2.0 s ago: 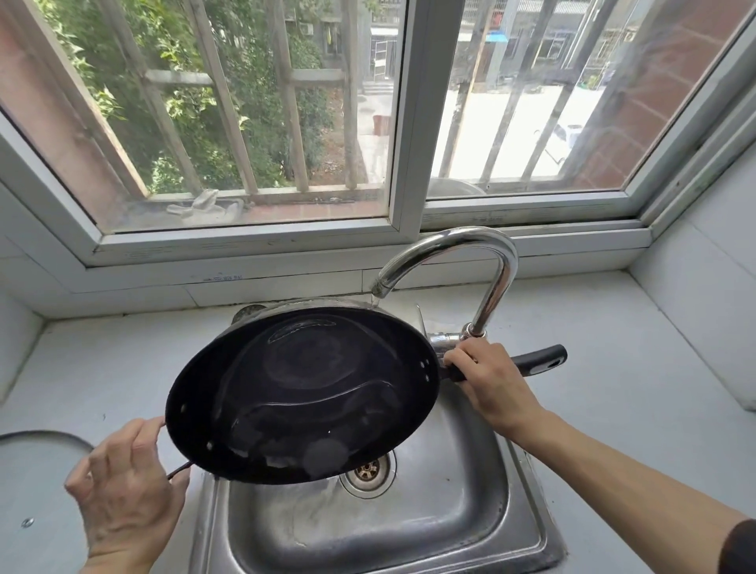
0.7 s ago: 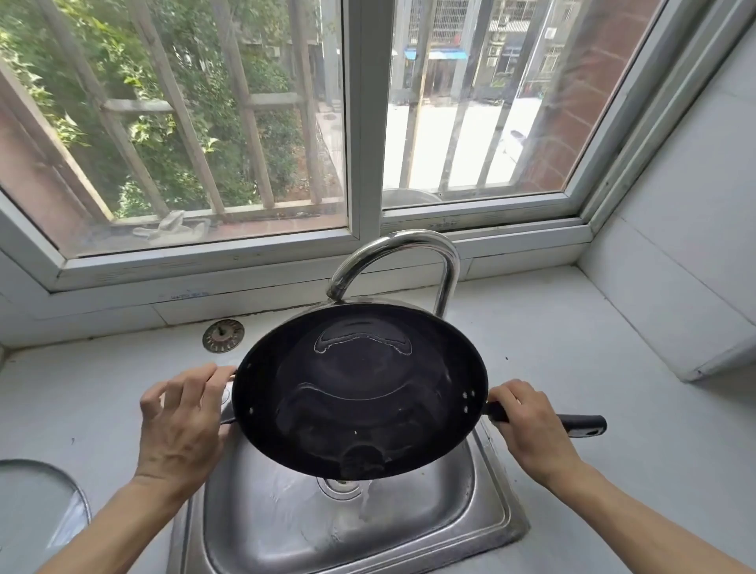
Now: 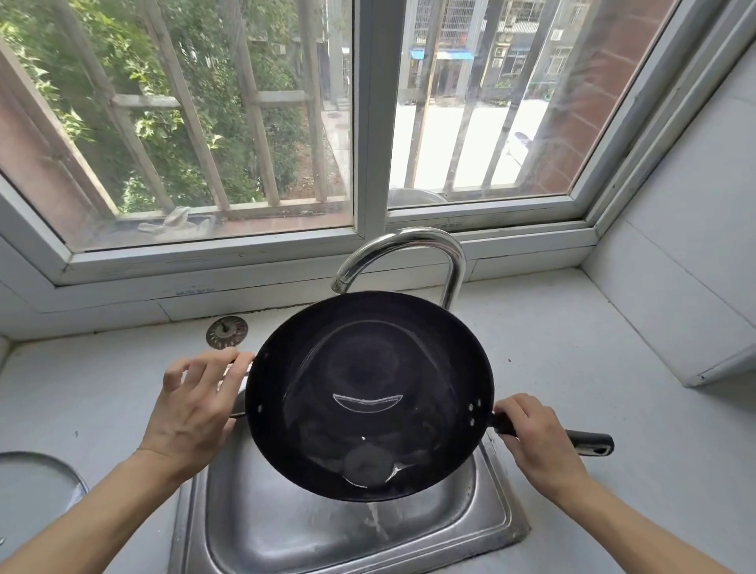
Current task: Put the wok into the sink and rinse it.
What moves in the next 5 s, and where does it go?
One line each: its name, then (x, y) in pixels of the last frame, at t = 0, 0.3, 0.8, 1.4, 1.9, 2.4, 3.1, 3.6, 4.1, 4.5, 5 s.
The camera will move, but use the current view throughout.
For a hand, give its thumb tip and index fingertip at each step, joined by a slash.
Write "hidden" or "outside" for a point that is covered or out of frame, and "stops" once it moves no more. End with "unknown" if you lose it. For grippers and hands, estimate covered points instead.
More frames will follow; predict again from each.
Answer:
black wok with long handle: (370, 396) (352, 418) (321, 461) (314, 466) (313, 468) (316, 468) (319, 466) (316, 466) (315, 465) (299, 419) (292, 418)
chrome faucet lever: (391, 328) (391, 328) (391, 328) (391, 328) (391, 328) (389, 324) (393, 313) (390, 322) stops
left hand: (215, 424)/(239, 358) (195, 468)/(225, 379) (152, 539)/(185, 447) (159, 534)/(182, 441) (160, 541)/(183, 446) (172, 537)/(184, 444) (145, 546)/(170, 453) (146, 550)/(177, 473) (171, 505)/(209, 395) (116, 501)/(163, 393) (118, 492)/(147, 414)
right hand: (503, 439)/(494, 420) (497, 441)/(483, 415) (472, 435)/(452, 411) (444, 437)/(430, 414) (418, 408)/(407, 380) (368, 356)/(374, 323) (376, 332)/(389, 307) (447, 434)/(414, 390) (458, 422)/(415, 387) (457, 410)/(414, 366) (456, 425)/(419, 379)

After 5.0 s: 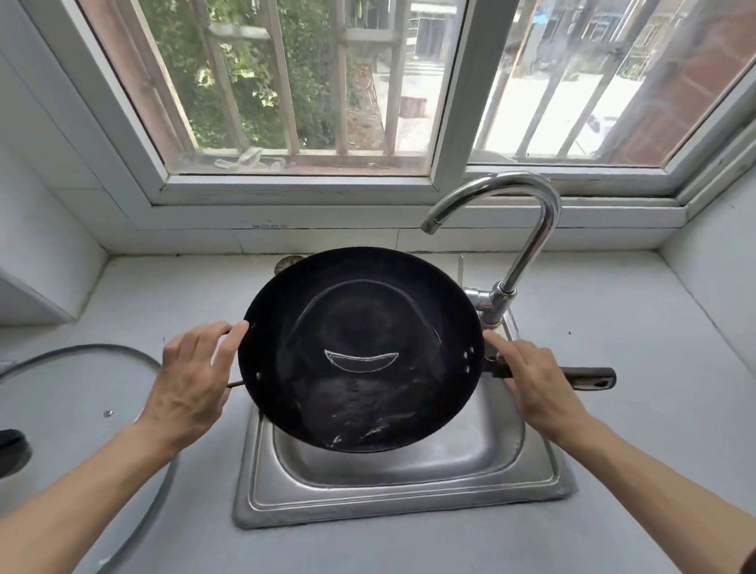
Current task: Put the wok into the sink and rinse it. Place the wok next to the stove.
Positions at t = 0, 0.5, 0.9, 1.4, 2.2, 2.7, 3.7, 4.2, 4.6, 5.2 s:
black wok with long handle: (361, 349) (368, 333) (381, 274) (385, 211) (372, 194) (353, 215) outside hidden hidden hidden
left hand: (208, 388)/(235, 324) (198, 364)/(218, 305) (177, 316)/(179, 244) (126, 261)/(115, 162) (48, 231)/(29, 115) (63, 257)/(48, 141) (350, 573)/(554, 350) outside unknown
right hand: (516, 381)/(487, 330) (533, 380)/(522, 333) (585, 336)/(589, 287) (646, 295)/(671, 222) (668, 302)/(718, 205) (656, 319)/(698, 226) unknown

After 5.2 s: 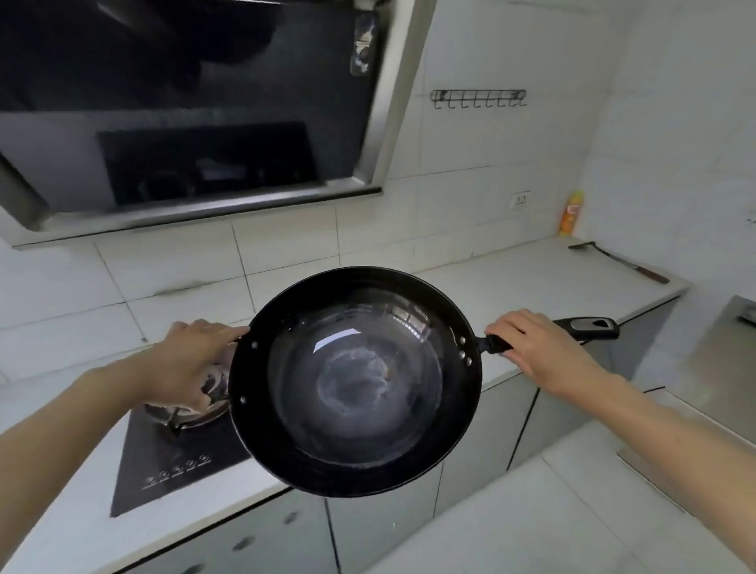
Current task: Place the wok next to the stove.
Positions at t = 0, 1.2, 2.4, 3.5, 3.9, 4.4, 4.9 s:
black wok with long handle: (356, 381) (483, 285) (440, 296) (438, 302) (437, 297) (450, 286) (454, 284)
left hand: (209, 401)/(258, 327) (409, 281)/(429, 248) (383, 310)/(383, 280) (389, 311)/(391, 293) (431, 311)/(425, 310) (457, 323)/(446, 318) (451, 333)/(441, 314)
right hand: (505, 359)/(492, 337) (577, 289)/(570, 276) (493, 280)/(486, 275) (487, 290)/(480, 285) (499, 303)/(493, 298) (496, 320)/(493, 313) (491, 331)/(483, 317)

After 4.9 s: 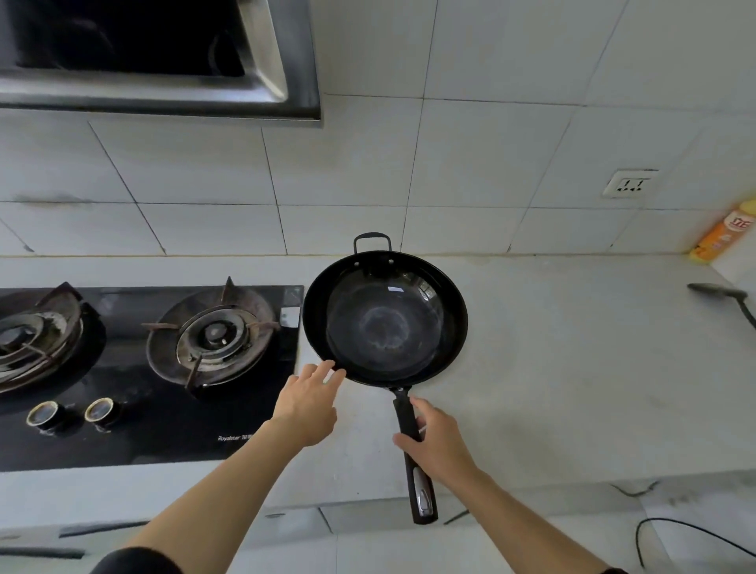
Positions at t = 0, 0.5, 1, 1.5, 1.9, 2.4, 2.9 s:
black wok with long handle: (385, 320) (370, 324) (360, 334) (364, 333) (363, 344) (359, 337) (357, 339)
left hand: (334, 404)/(342, 363) (301, 402)/(326, 361) (313, 399)/(316, 374) (335, 402)/(318, 380) (334, 416)/(311, 402) (336, 399)/(316, 382) (331, 404)/(311, 385)
right hand: (394, 434)/(406, 395) (367, 451)/(376, 409) (361, 445)/(373, 429) (399, 401)/(423, 388) (396, 416)/(424, 405) (397, 403)/(417, 386) (393, 406)/(413, 387)

